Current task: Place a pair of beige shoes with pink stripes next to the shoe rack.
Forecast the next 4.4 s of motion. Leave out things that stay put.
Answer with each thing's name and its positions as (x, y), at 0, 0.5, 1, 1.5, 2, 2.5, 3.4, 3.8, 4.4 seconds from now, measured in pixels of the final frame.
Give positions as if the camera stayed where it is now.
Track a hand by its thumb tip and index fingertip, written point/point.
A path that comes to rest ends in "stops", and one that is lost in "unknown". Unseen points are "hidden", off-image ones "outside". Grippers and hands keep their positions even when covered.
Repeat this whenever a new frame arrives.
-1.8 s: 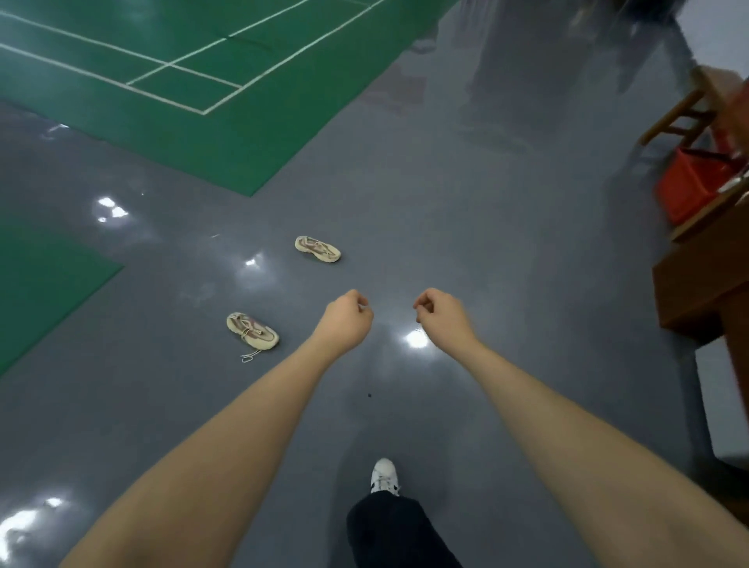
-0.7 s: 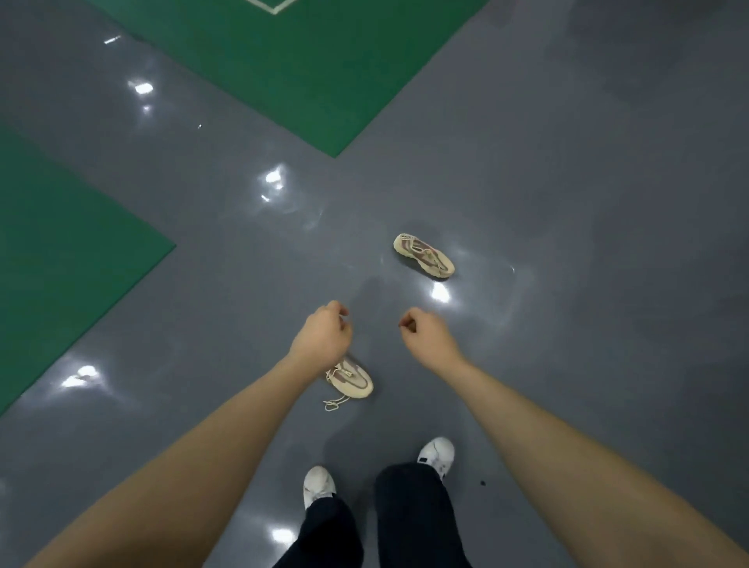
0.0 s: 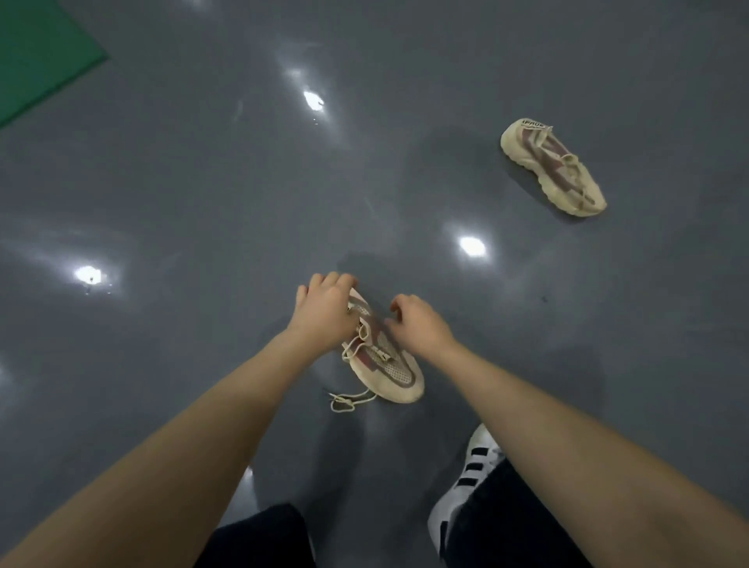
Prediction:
beige sneaker with pink stripes: (374, 349) (386, 343) (464, 243) (540, 164) (492, 151) (517, 112) hidden hidden hidden
beige sneaker with pink stripes: (554, 167) (554, 167) (554, 167) (554, 167) (556, 167) (588, 148) hidden hidden hidden
left hand: (351, 304)/(355, 277) (371, 307)/(371, 285) (449, 221)/(437, 205) (532, 152)/(513, 163) (486, 146)/(471, 159) (509, 102)/(493, 115) unknown
right hand: (386, 318)/(393, 311) (384, 306)/(385, 308) (472, 210)/(469, 211) (556, 142)/(552, 118) (541, 178)/(547, 158) (591, 142)/(578, 116) unknown

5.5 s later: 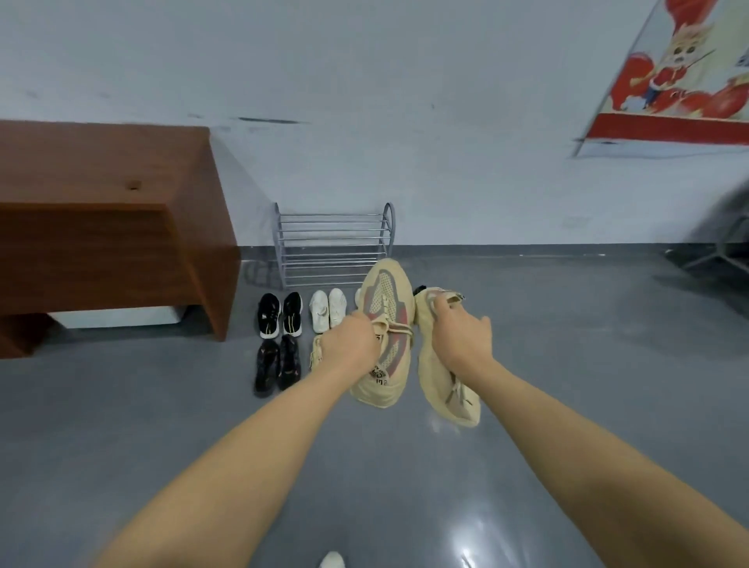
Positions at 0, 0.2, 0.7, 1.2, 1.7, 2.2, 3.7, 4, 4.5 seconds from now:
beige sneaker with pink stripes: (384, 331) (399, 293) (447, 236) (449, 220) (442, 232) (438, 288) (444, 346) stops
beige sneaker with pink stripes: (446, 356) (447, 325) (476, 262) (475, 241) (465, 249) (458, 298) (451, 334) (445, 326) (420, 325)
left hand: (355, 333)/(355, 322) (375, 300)/(373, 293) (425, 244)/(423, 247) (433, 224)/(430, 230) (429, 237)/(427, 244) (429, 293)/(427, 297) (436, 344)/(433, 347) (424, 337)/(422, 322) (419, 342)/(415, 335)
right hand: (451, 321)/(440, 298) (452, 291)/(447, 277) (477, 234)/(469, 229) (472, 218)/(465, 218) (462, 231)/(457, 230) (453, 285)/(450, 285) (454, 332)/(447, 328) (444, 323)/(436, 325) (427, 327)/(424, 325)

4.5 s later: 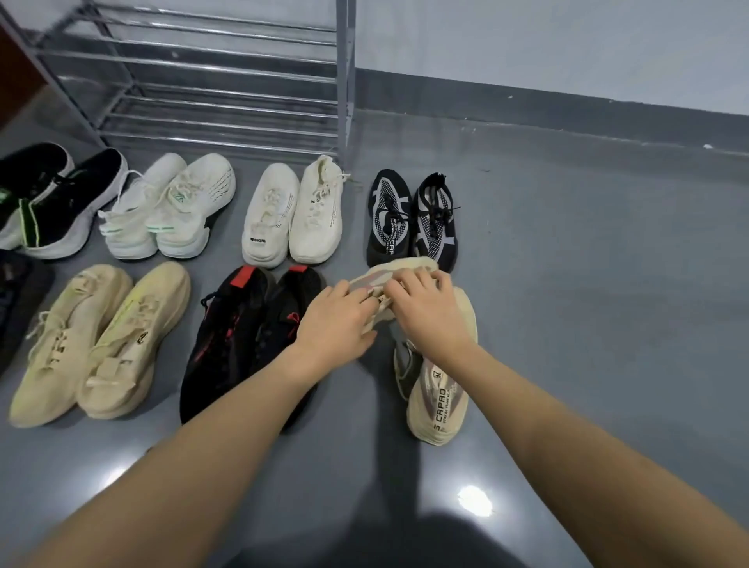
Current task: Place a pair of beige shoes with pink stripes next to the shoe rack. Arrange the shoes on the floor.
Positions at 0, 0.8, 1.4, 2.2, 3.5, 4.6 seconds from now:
beige sneaker with pink stripes: (442, 372) (443, 361) (443, 354) (445, 336) stops
beige sneaker with pink stripes: (384, 288) (380, 347) (384, 349) (390, 340) stops
black sneaker with red heel stripe: (288, 322) (288, 322) (288, 322) (292, 348) (290, 329) (226, 291)
black sneaker with red heel stripe: (225, 340) (225, 340) (225, 340) (225, 340) (225, 340) (283, 345)
left hand: (366, 344)/(360, 319) (413, 357)/(404, 345) (418, 357)/(405, 353) (269, 322)/(264, 307) (237, 274)/(242, 260) (166, 304)/(166, 302)
right hand: (401, 301)/(394, 291) (430, 353)/(431, 345) (421, 329)/(432, 328) (292, 334)/(325, 315) (268, 286)/(259, 283) (302, 319)/(296, 316)

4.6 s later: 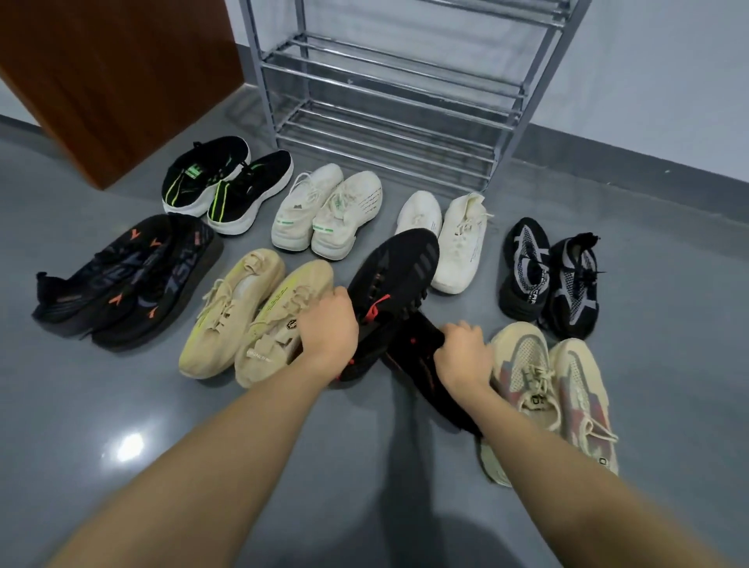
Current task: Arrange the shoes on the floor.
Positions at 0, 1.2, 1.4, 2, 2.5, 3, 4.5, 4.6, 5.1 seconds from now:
black sneaker with red heel stripe: (384, 301) (381, 344) (384, 350) (382, 356) (380, 360) (376, 346) stops
black sneaker with red heel stripe: (431, 369) (438, 373) (432, 377) (431, 382) (432, 389) (434, 374) stops
tan sneaker with yellow-green accents: (282, 322) (282, 322) (282, 322) (282, 322) (282, 322) (282, 322) (277, 222) (264, 214) (201, 254)
left hand: (337, 301)/(333, 298) (346, 344)/(344, 344) (346, 356)/(344, 352) (344, 364)/(346, 354) (361, 324)/(354, 317) (311, 275)/(310, 270) (243, 238)/(237, 239) (229, 230)/(215, 220) (160, 255)/(165, 244)
right hand: (451, 348)/(442, 343) (430, 351)/(445, 325) (443, 359)/(452, 348) (466, 363)/(454, 341) (420, 336)/(421, 320) (374, 276)/(375, 280) (317, 228)/(304, 206) (295, 228)/(281, 206) (263, 302)/(256, 282)

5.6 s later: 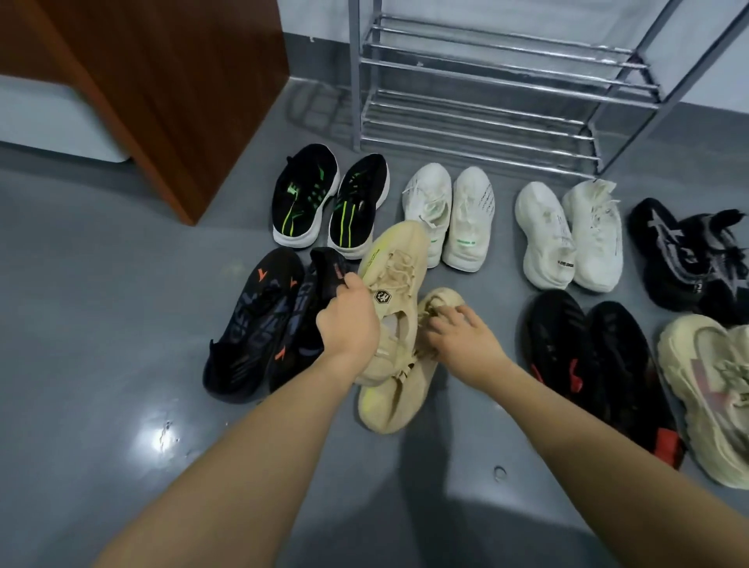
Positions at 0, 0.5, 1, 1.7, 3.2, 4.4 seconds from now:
tan sneaker with yellow-green accents: (389, 299) (408, 283) (410, 331) (416, 341) stops
tan sneaker with yellow-green accents: (408, 363) (504, 320) (476, 335) stops
black sneaker with orange marks: (308, 316) (308, 316) (308, 316) (308, 316) (298, 319) (302, 246)
left hand: (352, 300)/(348, 287) (383, 291)/(370, 276) (392, 339)/(380, 323) (387, 341)/(388, 335) (294, 288)/(301, 257) (286, 247)/(295, 228)
right hand: (451, 369)/(444, 354) (502, 314)/(496, 301) (468, 355)/(488, 324) (466, 343)/(471, 344) (326, 303)/(350, 296) (330, 236)/(315, 234)

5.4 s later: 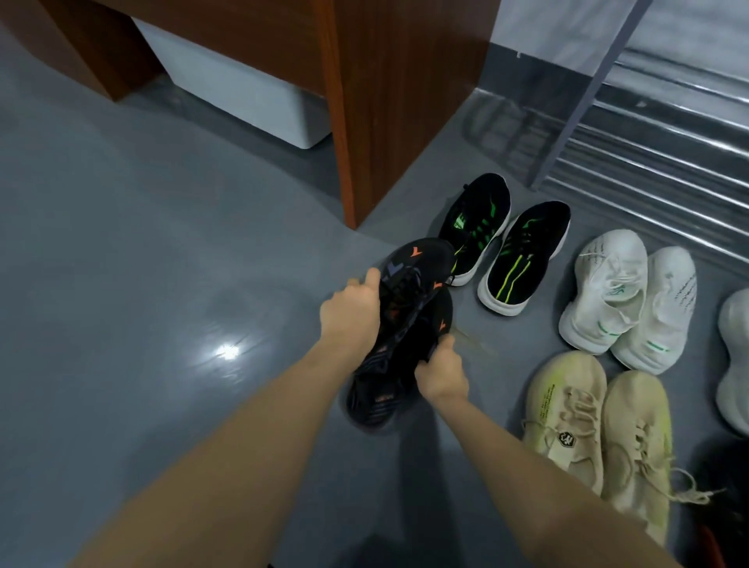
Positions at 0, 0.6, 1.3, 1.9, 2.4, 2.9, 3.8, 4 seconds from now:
black sneaker with orange marks: (398, 305) (437, 337) (421, 357) (455, 331) (698, 236) stops
black sneaker with orange marks: (400, 369) (463, 381) (455, 392) (454, 385) stops
black sneaker with green stripes: (524, 258) (524, 258) (524, 258) (524, 258) (524, 258) (525, 256) (526, 253) (538, 246)
left hand: (367, 294)/(366, 278) (377, 329)/(387, 310) (376, 359)/(389, 328) (459, 327)/(453, 309) (524, 256)/(514, 245) (515, 266)/(511, 242) (519, 290)/(525, 254) (545, 272)/(539, 259)
right hand: (426, 362)/(436, 347) (500, 384)/(501, 373) (491, 402)/(496, 385) (522, 345)/(523, 336) (597, 266)/(585, 263) (532, 284)/(529, 256) (525, 276)/(530, 269) (545, 255)/(550, 249)

